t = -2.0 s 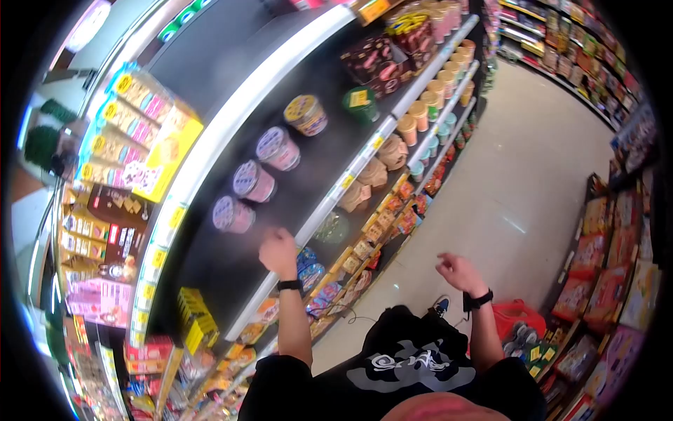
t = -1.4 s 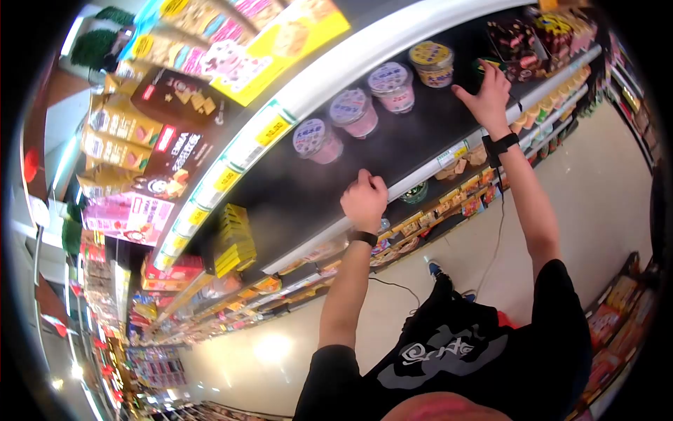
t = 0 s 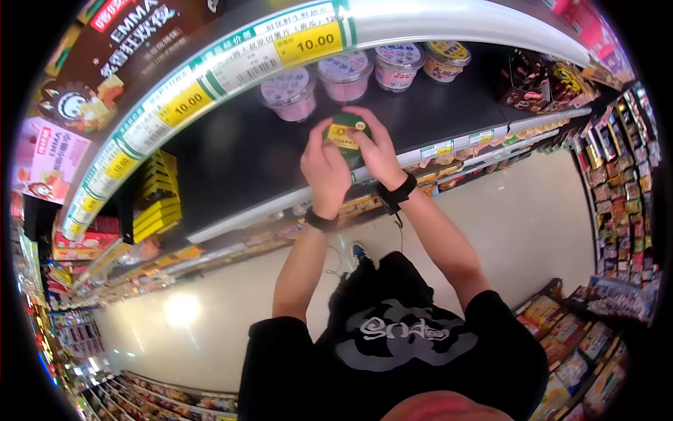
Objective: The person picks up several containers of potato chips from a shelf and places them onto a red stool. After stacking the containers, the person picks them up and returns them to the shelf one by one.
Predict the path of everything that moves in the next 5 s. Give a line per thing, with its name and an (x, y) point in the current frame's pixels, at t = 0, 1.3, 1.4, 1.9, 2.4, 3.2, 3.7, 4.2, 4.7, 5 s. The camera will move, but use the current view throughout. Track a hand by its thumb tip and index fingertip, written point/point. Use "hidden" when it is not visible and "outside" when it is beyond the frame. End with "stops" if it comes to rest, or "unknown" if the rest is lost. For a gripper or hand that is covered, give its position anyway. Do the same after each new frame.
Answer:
left hand: (325, 142)/(329, 121) (344, 163)/(336, 133) (345, 164)/(336, 136) (343, 166)/(335, 137) stops
right hand: (352, 129)/(346, 116) (359, 137)/(354, 117) stops

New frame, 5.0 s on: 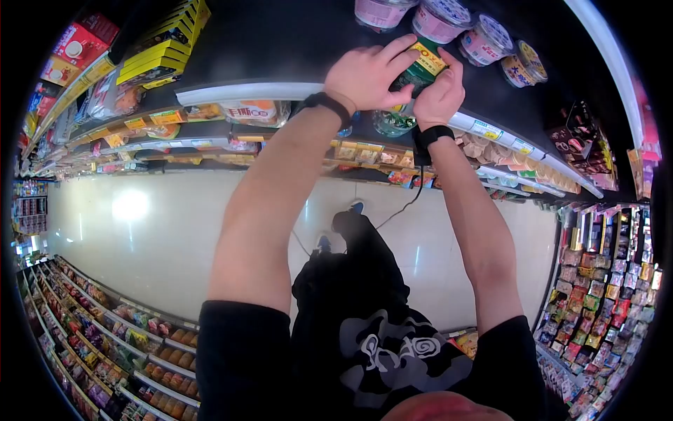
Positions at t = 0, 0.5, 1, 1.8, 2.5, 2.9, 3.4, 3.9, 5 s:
green cup with yellow label: (423, 63) (423, 65) (424, 65) (424, 65) (423, 65) (419, 63) (421, 63) (420, 66) (411, 86)
left hand: (409, 87)/(414, 55) (405, 87)/(413, 56) (405, 88)/(412, 56) (406, 88)/(413, 56) (405, 85)/(413, 57) (391, 64)/(395, 43) (389, 65)/(397, 44) (392, 72)/(391, 53) (390, 65)/(398, 43)

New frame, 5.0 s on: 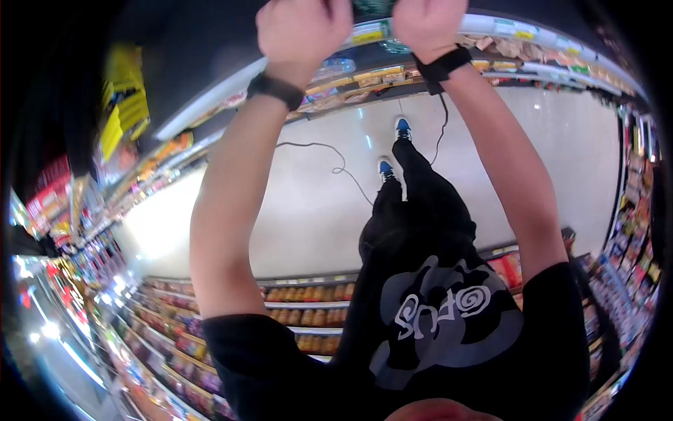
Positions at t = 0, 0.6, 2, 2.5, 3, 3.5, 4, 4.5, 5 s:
green cup with yellow label: (372, 6) outside outside outside outside outside outside outside outside
left hand: outside outside outside outside outside outside outside outside (364, 12)/outside

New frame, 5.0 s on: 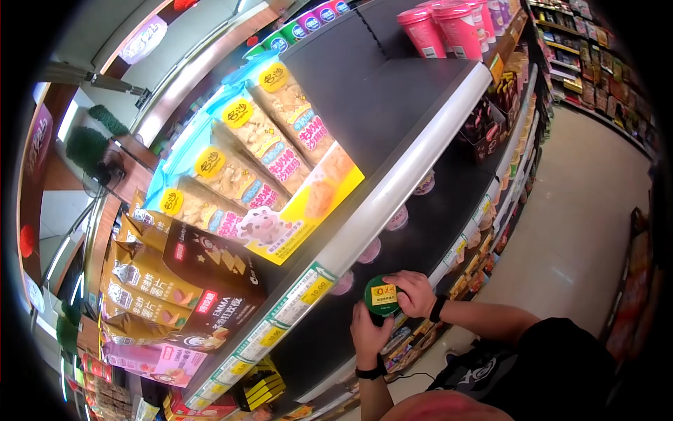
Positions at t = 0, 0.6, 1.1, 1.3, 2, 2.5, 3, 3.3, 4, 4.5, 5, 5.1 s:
green cup with yellow label: (383, 296) (379, 296) (412, 312) (482, 320) (573, 321) (595, 347) (591, 353) (586, 355) (572, 366) (564, 400) (561, 419) (562, 420)
left hand: (391, 313)/(373, 302) (395, 311)/(372, 304) (413, 328)/(392, 302) (468, 342)/(464, 307) (562, 341)/(581, 298) (581, 360)/(605, 327) (576, 357)/(602, 342) (568, 357)/(599, 343) (556, 365)/(583, 360) (552, 392)/(577, 394) (551, 410)/(570, 416) (553, 412)/(571, 418)
right hand: (395, 294)/(386, 278) (392, 293)/(382, 280) (421, 336)/(419, 283) (484, 346)/(489, 295) (564, 342)/(583, 305) (586, 361)/(607, 337) (580, 364)/(604, 352) (573, 363)/(599, 356) (559, 372)/(582, 373) (556, 405)/(571, 411) outside outside

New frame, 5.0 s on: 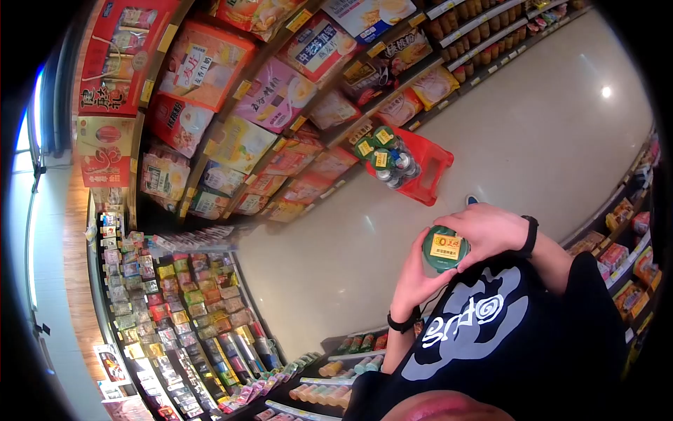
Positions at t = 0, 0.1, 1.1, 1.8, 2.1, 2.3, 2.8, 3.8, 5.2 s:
green cup with yellow label: (445, 248) (444, 244) (432, 190) (397, 210) (385, 214) (385, 217) (369, 200) (390, 158) (393, 139)
left hand: (455, 272)/(428, 227) (454, 268)/(426, 223) (443, 207)/(418, 167) (401, 230)/(385, 191) (386, 235)/(372, 199) (385, 238)/(373, 203) (371, 221)/(350, 189) (386, 169)/(369, 143) (373, 158)/(371, 156)
right hand: (458, 269)/(440, 227) (457, 264)/(438, 222) (448, 204)/(424, 165) (405, 228)/(385, 191) (388, 235)/(368, 198) (387, 240)/(367, 197) (375, 218)/(353, 184) (398, 170)/(381, 143) (395, 144)/(387, 128)

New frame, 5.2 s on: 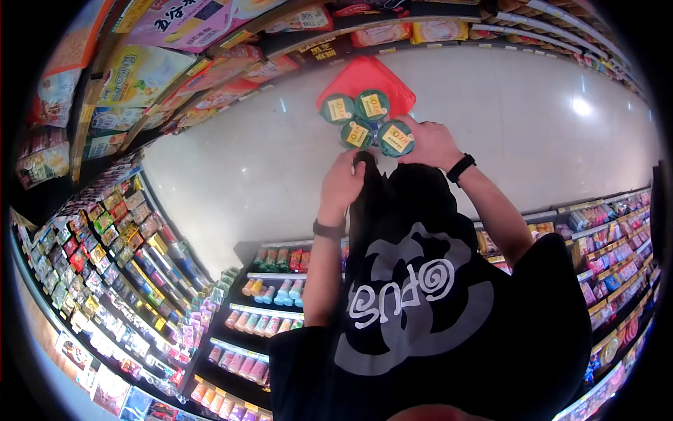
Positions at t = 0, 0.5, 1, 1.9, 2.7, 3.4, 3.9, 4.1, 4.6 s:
green cup with yellow label: (395, 138) (385, 139) (382, 144) (381, 136) stops
left hand: (361, 163)/(355, 149) (349, 148)/(343, 145) (338, 135)/(325, 130) (341, 156)/(335, 148) (313, 204)/(314, 197) (309, 248)/(311, 246) (294, 229)/(302, 232) (265, 201)/(270, 200) (284, 175)/(286, 175)
right hand: (402, 162)/(397, 122) (389, 157)/(389, 124) (383, 163)/(386, 128) (381, 155)/(391, 123) (411, 178)/(413, 165) (345, 195)/(348, 190) (341, 179)/(344, 172) (314, 162)/(318, 156) (294, 152)/(301, 152)

